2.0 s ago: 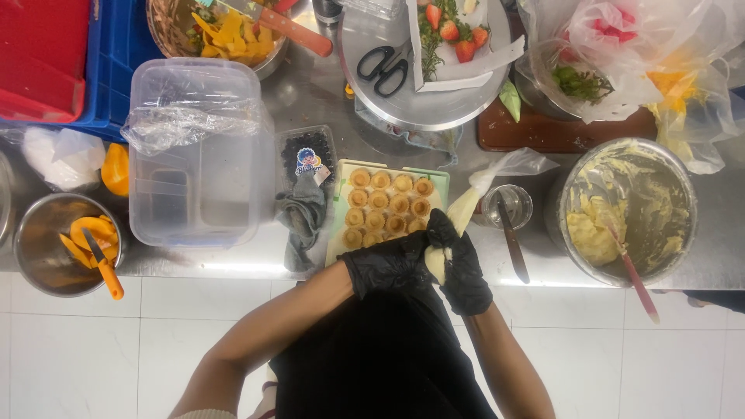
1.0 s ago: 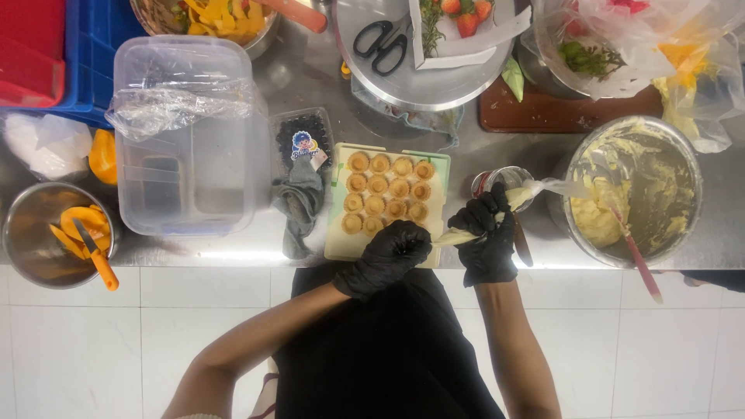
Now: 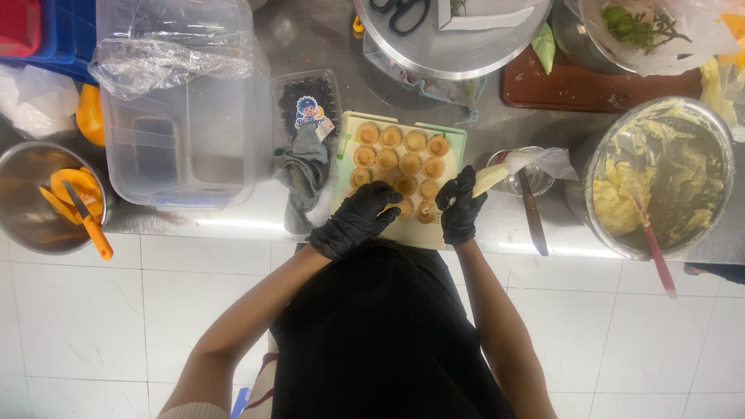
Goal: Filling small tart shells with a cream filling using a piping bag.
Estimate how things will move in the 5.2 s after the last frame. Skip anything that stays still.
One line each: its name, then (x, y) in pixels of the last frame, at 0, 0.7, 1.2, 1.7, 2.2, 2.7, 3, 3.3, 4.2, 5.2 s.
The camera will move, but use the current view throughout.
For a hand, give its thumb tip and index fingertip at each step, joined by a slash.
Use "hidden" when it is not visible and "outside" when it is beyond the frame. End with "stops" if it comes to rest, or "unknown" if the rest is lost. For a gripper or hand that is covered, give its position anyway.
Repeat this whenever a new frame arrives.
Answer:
piping bag of cream: (485, 180) (483, 179) (489, 173) (490, 170) (495, 169) (504, 166) (501, 166) (488, 170) (482, 168) (463, 164)
left hand: (398, 213)/(399, 197) (399, 211)/(400, 198) (433, 214)/(431, 207) (429, 215)/(425, 204) (429, 216)/(422, 212) (436, 215)/(429, 211) (431, 221)/(433, 210) (433, 213)/(431, 206) (436, 211)/(430, 207) (419, 194)/(428, 183)
right hand: (469, 170)/(457, 187) (464, 171)/(453, 184) (470, 169)/(462, 181) (474, 165)/(464, 178) (479, 164)/(468, 177) (488, 158)/(479, 177) (485, 157)/(478, 177) (471, 165)/(463, 177) (462, 166)/(455, 175) (500, 161)/(478, 154)

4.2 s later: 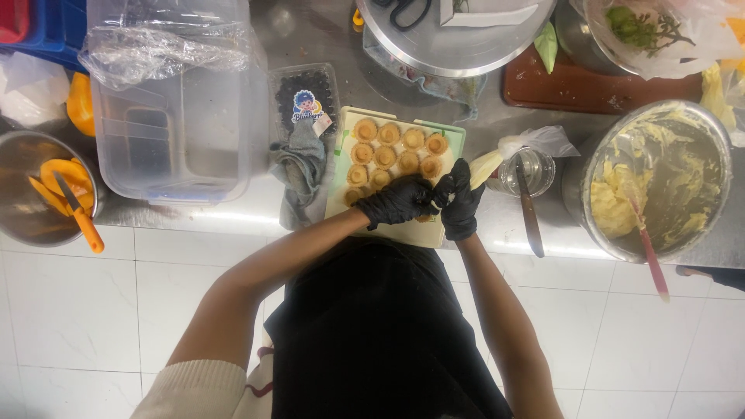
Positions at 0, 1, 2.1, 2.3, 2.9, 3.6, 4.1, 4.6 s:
piping bag of cream: (482, 168) (464, 164) (434, 166) stops
left hand: (435, 210)/(428, 206) (419, 192)/(427, 181) (403, 202)/(397, 191) (402, 199)/(398, 192) (402, 199)/(403, 190) (402, 205)/(402, 186) (396, 200)/(404, 186) (403, 196)/(394, 195)
right hand: (462, 165)/(455, 174) (500, 160)/(478, 153) (423, 163)/(419, 154) stops

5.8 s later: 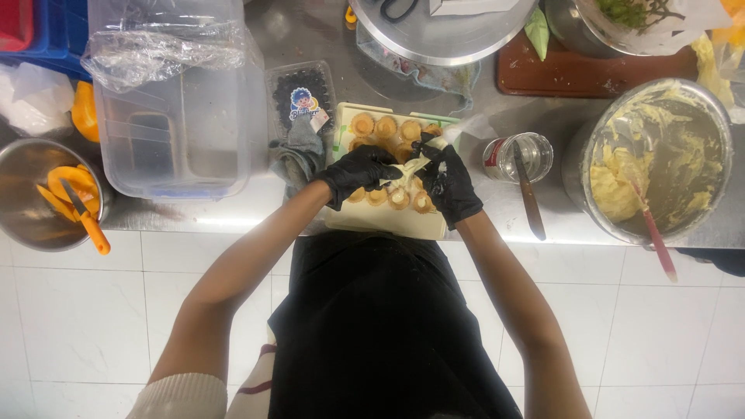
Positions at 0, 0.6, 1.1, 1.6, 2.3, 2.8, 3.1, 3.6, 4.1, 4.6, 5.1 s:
piping bag of cream: (419, 163) (451, 135) (531, 63) stops
small tart shell: (398, 198) (398, 198) (398, 198) (398, 198) (399, 198) (397, 203) (379, 205) (371, 198) (375, 198) (369, 196) (369, 197)
left hand: (398, 175)/(397, 172) (411, 147)/(423, 149) (441, 133)/(447, 122) (402, 220)/(391, 190) (398, 212)/(393, 186) (395, 214)/(396, 193) (382, 219)/(374, 192) (376, 213)/(364, 185) (379, 213)/(366, 187) (373, 213)/(360, 186) (373, 215)/(360, 188)
right hand: (430, 147)/(424, 138) (475, 108)/(472, 120) (534, 96)/(528, 98) (411, 211)/(416, 189) (412, 206)/(415, 184) (410, 216)/(412, 186) (404, 220)/(415, 182) (419, 214)/(404, 200) (426, 212)/(427, 177) (429, 206)/(426, 179) (428, 202)/(423, 181)

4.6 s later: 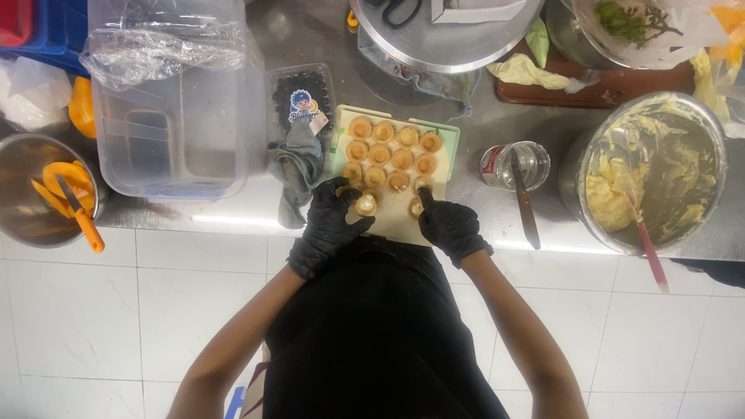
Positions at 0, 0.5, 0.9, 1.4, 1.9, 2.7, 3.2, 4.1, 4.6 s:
small tart shell: (365, 205) (364, 204) (363, 203) (364, 203) (364, 206) (362, 203) (362, 201) (371, 186) (385, 177)
left hand: (369, 221)/(357, 194) (369, 223)/(356, 195) (369, 224)/(358, 195) (370, 223)/(360, 194) (371, 225)/(360, 195) (367, 223)/(358, 194) (367, 221)/(358, 192) (385, 201)/(381, 181) (397, 183)/(398, 173)
right hand: (426, 214)/(423, 188) (424, 211)/(420, 189) (416, 217)/(410, 189) (403, 215)/(399, 181) (406, 202)/(401, 179) (376, 237)/(389, 204) (374, 240)/(398, 195) (387, 236)/(405, 193) (384, 237)/(401, 191)

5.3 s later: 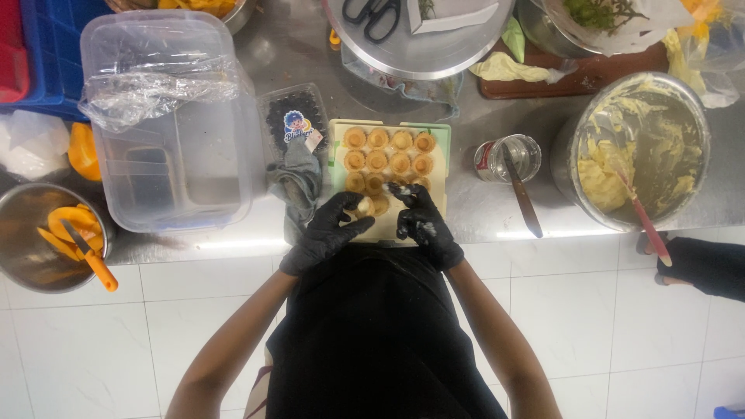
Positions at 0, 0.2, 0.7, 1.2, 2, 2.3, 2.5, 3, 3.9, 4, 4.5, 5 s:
small tart shell: (364, 207) (368, 221) (369, 224) (367, 228) (319, 183) (338, 181) (336, 185) (366, 225) (334, 220) stops
grey cloth: (294, 185) (294, 185) (294, 185) (294, 185) (307, 259) (364, 251) (408, 264) (394, 238) (371, 244) (370, 244) (382, 237) (377, 232)
left hand: (369, 219)/(359, 197) (371, 236)/(361, 201) (372, 238)/(365, 208) (369, 243)/(365, 206) (318, 203)/(316, 171) (347, 207)/(341, 179) (341, 201)/(328, 173) (370, 240)/(368, 210) (338, 237)/(333, 206) (338, 239)/(332, 196) (334, 239)/(334, 213) (333, 240)/(331, 211)
right hand: (402, 211)/(396, 184) (389, 215)/(375, 181) (389, 209)/(374, 192) (382, 196)/(371, 182) (330, 259)/(321, 242) (402, 247)/(391, 239) (442, 250)/(429, 237) (398, 210)/(401, 209) (392, 221)/(401, 197) (391, 224)/(397, 199) (392, 223)/(396, 210) (385, 223)/(387, 202)

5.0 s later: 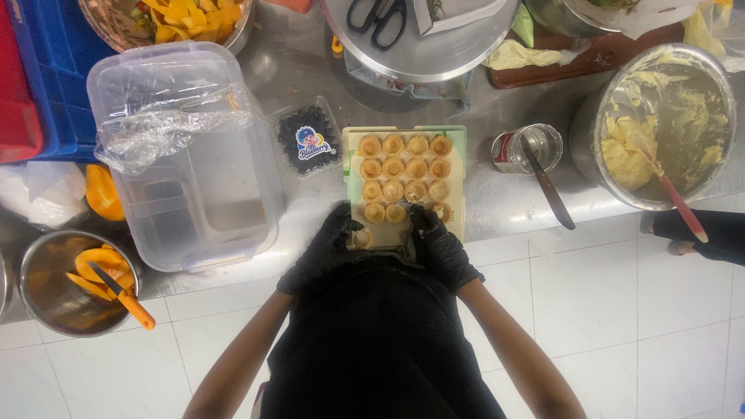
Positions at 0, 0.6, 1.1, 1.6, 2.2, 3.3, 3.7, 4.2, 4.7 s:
grey cloth: (406, 242) (403, 246) (404, 245) (411, 246) (404, 247) (400, 248) (397, 255) (413, 246) (414, 259)
left hand: (364, 254)/(358, 226) (364, 255)/(359, 229) (362, 254)/(356, 229) (364, 255)/(358, 230) (363, 256)/(357, 224) (364, 259)/(349, 210) (365, 255)/(360, 231) (364, 257)/(350, 212) (362, 258)/(357, 233)
right hand: (413, 232)/(413, 210) (409, 231)/(408, 204) (412, 226)/(409, 211) (424, 254)/(423, 219) (405, 233)/(409, 217) (408, 235)/(408, 205) (403, 233)/(409, 205) (416, 241)/(425, 228) (428, 266)/(428, 263)

